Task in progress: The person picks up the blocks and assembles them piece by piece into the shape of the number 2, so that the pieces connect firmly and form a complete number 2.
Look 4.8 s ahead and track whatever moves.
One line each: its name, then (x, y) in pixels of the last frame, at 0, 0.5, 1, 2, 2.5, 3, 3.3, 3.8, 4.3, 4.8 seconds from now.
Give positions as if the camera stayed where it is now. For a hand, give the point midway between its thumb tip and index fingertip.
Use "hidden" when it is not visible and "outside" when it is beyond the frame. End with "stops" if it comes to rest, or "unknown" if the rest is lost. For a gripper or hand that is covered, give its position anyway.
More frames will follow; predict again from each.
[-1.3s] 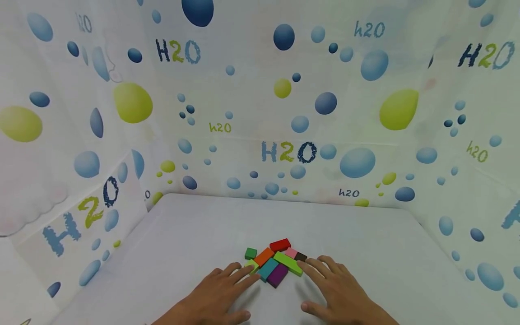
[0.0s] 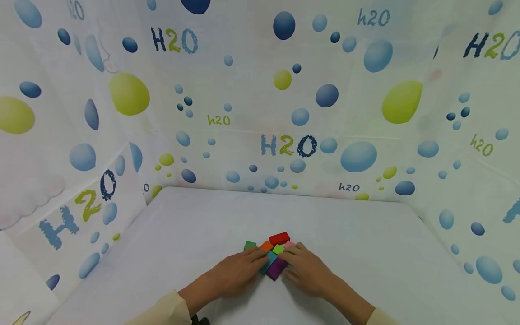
purple block: (275, 270) (276, 270) (276, 270) (280, 276) (284, 282) (287, 295) (289, 302) (291, 309) stops
right hand: (274, 266) (271, 267) (271, 268) (277, 278) (281, 287) (285, 299) (287, 305) (290, 315) stops

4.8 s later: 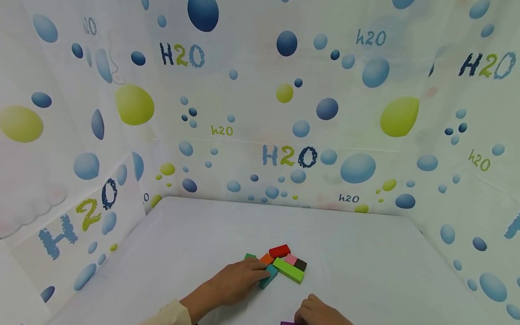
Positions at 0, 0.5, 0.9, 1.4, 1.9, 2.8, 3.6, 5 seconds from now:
right hand: outside (286, 320) (287, 300) (287, 280) stops

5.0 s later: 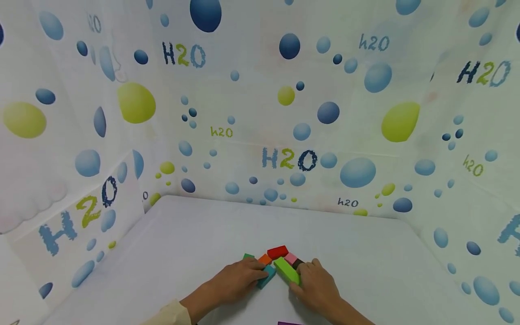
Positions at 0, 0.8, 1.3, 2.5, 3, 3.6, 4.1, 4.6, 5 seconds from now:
long lime green block: (288, 272) (291, 270) (292, 273) (277, 294) (268, 307) (259, 316) (259, 320) stops
right hand: (288, 280) (290, 279) (290, 280) (279, 297) (270, 310) (261, 317) (261, 321) stops

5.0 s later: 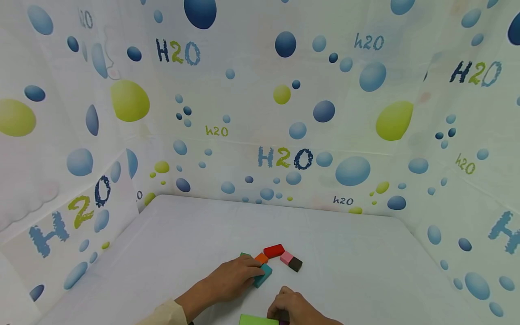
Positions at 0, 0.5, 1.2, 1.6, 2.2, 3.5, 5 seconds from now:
teal block: (263, 275) (263, 275) (263, 275) (263, 275) (263, 275) (260, 278) (261, 291)
left hand: (253, 278) (253, 279) (254, 279) (253, 277) (242, 271) stops
right hand: (260, 323) outside (258, 304) (260, 295) (259, 283) (255, 277) (257, 291)

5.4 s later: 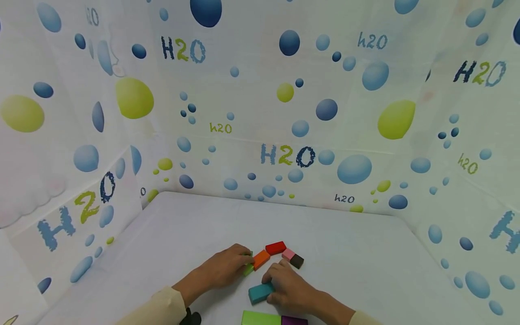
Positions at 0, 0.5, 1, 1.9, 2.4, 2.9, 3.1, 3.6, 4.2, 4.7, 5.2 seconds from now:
left hand: (244, 265) (245, 265) (245, 265) (248, 271) (259, 311) outside stops
right hand: (257, 292) (256, 297) (255, 299) (256, 296) (261, 291) (264, 269) (260, 261) (256, 259) (256, 258) (258, 260) (258, 263)

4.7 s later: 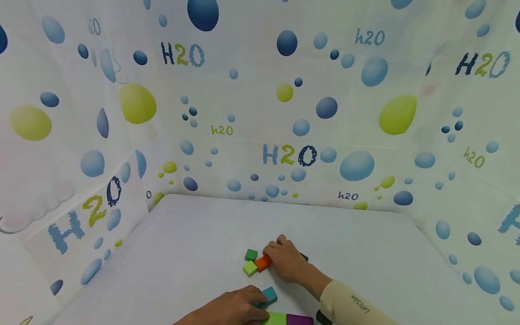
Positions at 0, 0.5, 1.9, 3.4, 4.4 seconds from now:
orange block: (263, 263) (264, 264) (274, 271) (281, 281) (282, 286)
right hand: (262, 260) (262, 262) (273, 269) (279, 280) (280, 285)

